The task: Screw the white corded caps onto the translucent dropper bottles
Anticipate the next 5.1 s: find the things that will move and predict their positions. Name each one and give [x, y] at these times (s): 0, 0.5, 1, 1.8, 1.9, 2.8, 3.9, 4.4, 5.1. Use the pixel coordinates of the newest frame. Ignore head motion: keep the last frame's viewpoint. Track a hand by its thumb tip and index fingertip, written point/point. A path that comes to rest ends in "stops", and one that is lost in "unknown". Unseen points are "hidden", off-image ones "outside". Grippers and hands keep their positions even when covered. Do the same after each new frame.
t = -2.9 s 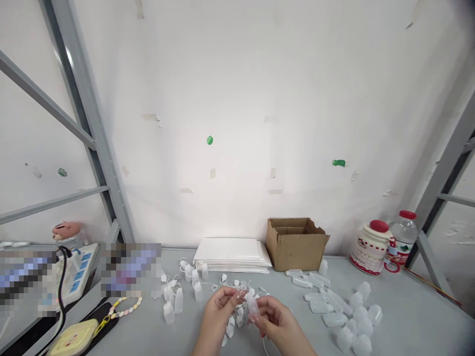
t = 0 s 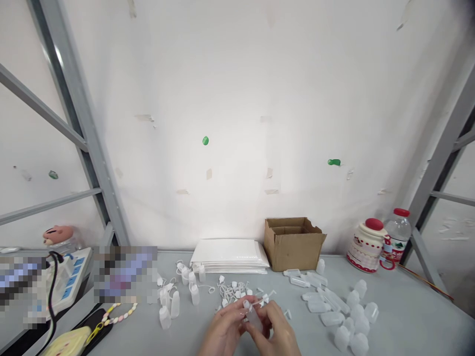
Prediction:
translucent dropper bottle: [252, 314] [250, 315] [249, 317] [249, 318] [248, 320] [248, 316] [249, 315] [261, 296] [254, 300]
white cap cord with ring: [259, 302] [247, 300] [247, 300] [246, 302] [245, 304] [252, 297] [251, 292] [267, 282] [260, 284]
white bottle cap: hidden hidden hidden hidden hidden hidden hidden [234, 322] [233, 294]
left hand: [247, 310]/[256, 300] [241, 308]/[252, 297] [243, 314]/[254, 298] [241, 303]/[251, 298] [241, 302]/[251, 301] [240, 304]/[251, 294] [243, 296]/[250, 291] [236, 330]/[238, 318] [237, 293]/[235, 292]
right hand: [248, 316]/[253, 325] [243, 322]/[248, 324] [250, 318]/[247, 329] [249, 322]/[245, 329] [249, 324]/[244, 332] [247, 321]/[241, 324] [249, 318]/[243, 323] [262, 301]/[256, 298] [256, 308]/[251, 297]

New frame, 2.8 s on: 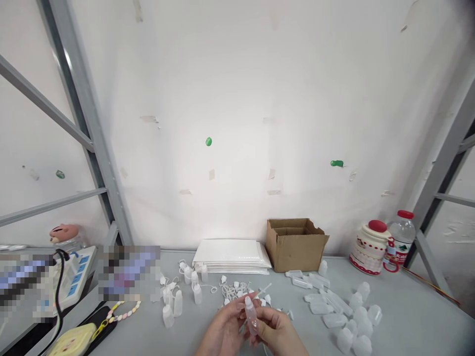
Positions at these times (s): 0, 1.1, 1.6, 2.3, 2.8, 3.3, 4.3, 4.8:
translucent dropper bottle: [251, 315] [251, 314] [263, 296] [257, 300] [253, 308] [250, 313] stops
white cap cord with ring: [255, 297] [254, 292] [269, 282] [262, 284] [247, 296] [251, 286] [238, 303] [243, 300]
white bottle cap: hidden hidden [237, 322] [236, 294] [240, 301] stops
left hand: [243, 304]/[253, 294] [246, 296]/[252, 291] [239, 330]/[241, 317] [239, 292]/[237, 292] [244, 306]/[242, 290] [244, 298]/[242, 289] stops
right hand: [250, 320]/[244, 324] [251, 318]/[245, 322] [265, 301]/[258, 298] [258, 308]/[253, 296] [253, 317]/[249, 301] [250, 316]/[250, 319] [247, 320]/[256, 323] [257, 306]/[246, 329]

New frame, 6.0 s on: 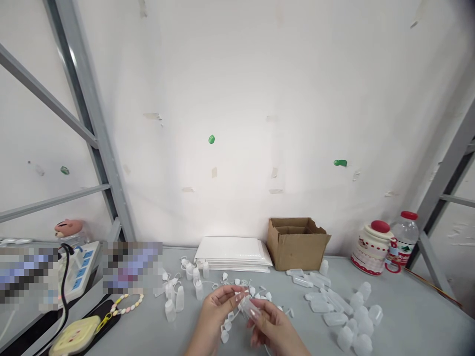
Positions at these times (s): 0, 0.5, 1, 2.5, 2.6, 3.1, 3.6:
white cap cord with ring: [239, 305] [242, 300] [240, 299] [236, 286] [233, 289] [236, 294] [235, 296]
left hand: [243, 293]/[242, 290] [243, 292]/[242, 290] [243, 290]/[241, 291] [228, 279]/[234, 274] [228, 282]/[231, 275] [235, 284]/[235, 282] [236, 286]/[236, 285]
right hand: [253, 310]/[248, 308] [253, 307]/[248, 313] [250, 312]/[251, 317] [262, 297]/[251, 321] [261, 293]/[252, 324] stops

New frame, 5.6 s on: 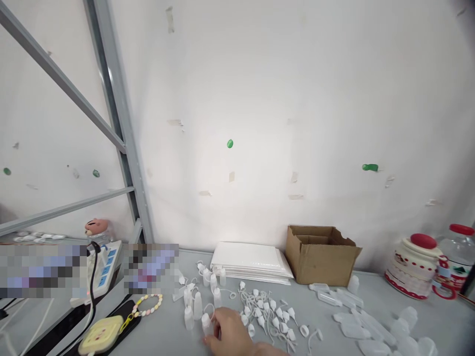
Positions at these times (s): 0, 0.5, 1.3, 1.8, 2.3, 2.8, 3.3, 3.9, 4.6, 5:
translucent dropper bottle: [330, 300] [330, 300] [330, 300] [319, 298] [300, 306] [301, 309] [284, 318] stops
white cap cord with ring: hidden hidden hidden hidden [277, 337] [264, 310] [261, 300] [271, 310] [270, 300] [270, 299]

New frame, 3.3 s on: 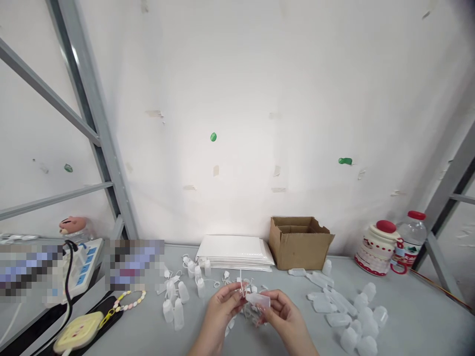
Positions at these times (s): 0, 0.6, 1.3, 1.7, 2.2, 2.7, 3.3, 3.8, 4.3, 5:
translucent dropper bottle: [258, 300] [261, 300] [259, 300] [259, 301] [257, 305] [259, 308] stops
white cap cord with ring: [242, 286] [250, 294] [250, 286] [249, 285] [248, 284] [247, 284] [246, 285] [247, 294] stops
left hand: [244, 291]/[244, 284] [253, 295]/[255, 293] [248, 291]/[254, 288] [250, 294]/[254, 287] [245, 292]/[253, 291] [248, 297]/[255, 293] [246, 299]/[257, 292] [246, 297]/[258, 289] [245, 296]/[256, 291] [247, 300]/[257, 294]
right hand: [260, 304]/[261, 300] [261, 303]/[262, 301] [258, 305]/[258, 301] [255, 309]/[257, 308] [254, 313]/[256, 310] [258, 314]/[259, 311] [258, 315]/[257, 317] [264, 314]/[258, 312] [264, 315]/[258, 314] [259, 315]/[261, 326]

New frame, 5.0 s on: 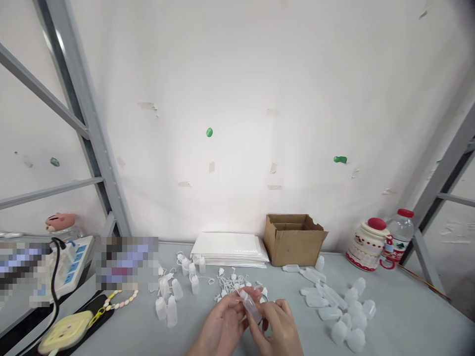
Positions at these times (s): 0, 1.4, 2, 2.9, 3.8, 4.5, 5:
white cap cord with ring: [240, 290] [245, 288] [250, 299] [243, 292] [243, 295] [237, 291] [244, 288]
left hand: [241, 297]/[251, 290] [242, 293]/[252, 286] [247, 298]/[254, 291] [244, 297]/[253, 291] [244, 299]/[256, 303] [246, 297]/[247, 284] [240, 294]/[254, 286]
right hand: [253, 311]/[255, 322] [245, 310]/[256, 317] [246, 313]/[255, 322] [246, 312]/[243, 313] [250, 315]/[241, 335] [248, 316]/[240, 317] [246, 318]/[242, 314]

